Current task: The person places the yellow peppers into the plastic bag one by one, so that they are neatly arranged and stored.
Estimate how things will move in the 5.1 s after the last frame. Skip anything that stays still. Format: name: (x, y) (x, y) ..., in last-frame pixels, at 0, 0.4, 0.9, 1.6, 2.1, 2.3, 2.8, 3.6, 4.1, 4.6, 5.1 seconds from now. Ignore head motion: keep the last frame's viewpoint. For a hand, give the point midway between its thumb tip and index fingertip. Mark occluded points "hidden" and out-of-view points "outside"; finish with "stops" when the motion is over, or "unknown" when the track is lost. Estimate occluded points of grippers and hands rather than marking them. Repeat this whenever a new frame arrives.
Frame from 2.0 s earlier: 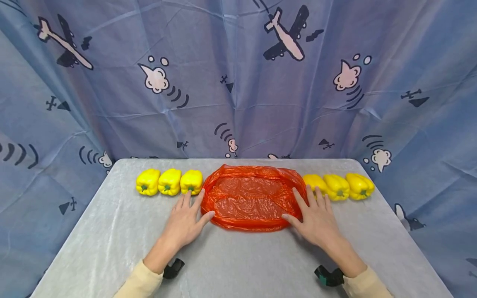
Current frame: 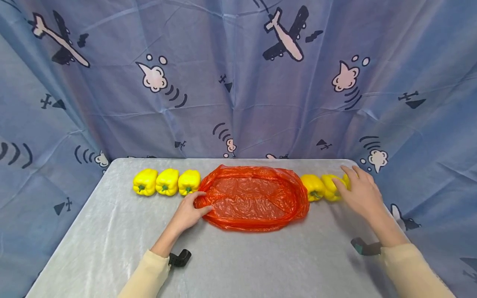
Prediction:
yellow bell pepper: (356, 186) (356, 186) (356, 186) (356, 185) (357, 184) (359, 182) (356, 172) (312, 169) (284, 168) (262, 169) (245, 173)
right hand: (345, 172) (353, 170) (362, 173) (363, 178) (364, 177) (365, 175) (361, 167) (316, 164) (287, 163) (266, 165) (248, 168)

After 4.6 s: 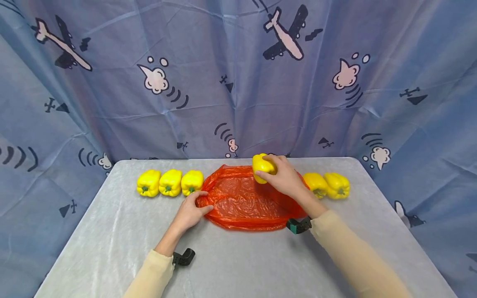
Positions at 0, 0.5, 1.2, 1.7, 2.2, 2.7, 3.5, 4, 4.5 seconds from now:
yellow bell pepper: (264, 168) (247, 172) (231, 180) stops
right hand: (268, 164) (250, 168) (235, 175) (232, 177) (237, 176) (246, 172) (279, 166) (306, 164) (329, 165)

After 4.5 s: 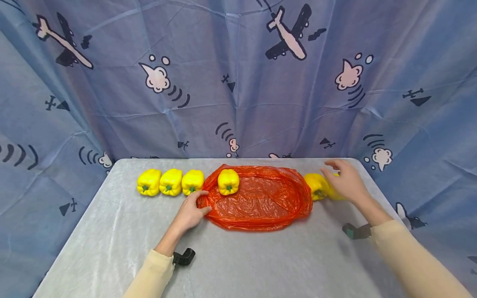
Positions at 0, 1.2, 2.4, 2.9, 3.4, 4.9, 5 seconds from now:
yellow bell pepper: (335, 187) (338, 188) (342, 180) (333, 172) (311, 168) (257, 176) (256, 177)
right hand: (330, 166) (344, 177) (349, 169) (340, 162) (318, 158) (262, 166) (261, 167)

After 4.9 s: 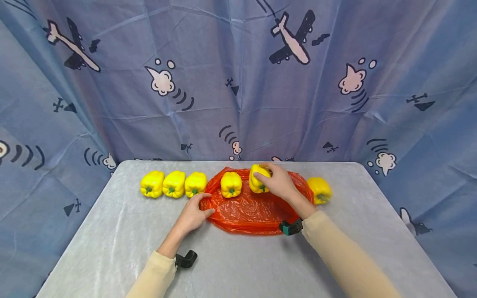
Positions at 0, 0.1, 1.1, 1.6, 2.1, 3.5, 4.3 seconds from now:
right hand: (265, 169) (264, 169) (259, 174) (271, 173) (286, 171) (328, 177) (323, 182)

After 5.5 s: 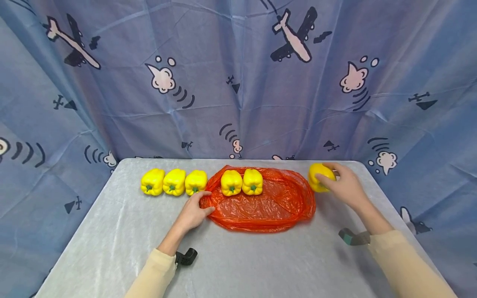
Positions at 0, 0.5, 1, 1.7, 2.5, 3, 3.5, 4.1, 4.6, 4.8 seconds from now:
yellow bell pepper: (321, 177) (304, 173) (287, 173) (273, 180) stops
right hand: (328, 168) (311, 164) (293, 165) (279, 171) (279, 174) (294, 174) (307, 180) (309, 190) (306, 194) (305, 194)

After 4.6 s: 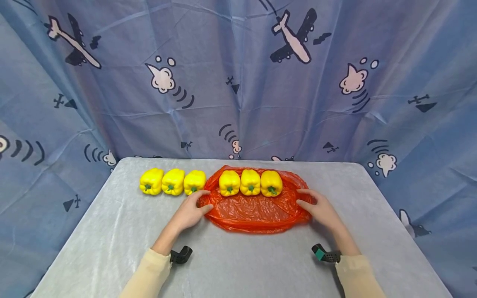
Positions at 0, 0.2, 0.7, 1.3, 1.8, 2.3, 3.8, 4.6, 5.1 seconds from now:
yellow bell pepper: (152, 181) (152, 181) (152, 181) (152, 181) (152, 181) (153, 182) (149, 169) (177, 166) (195, 169)
left hand: (219, 198) (218, 197) (206, 187) (177, 167) (166, 162) (163, 168) (159, 159) (187, 157) (208, 161)

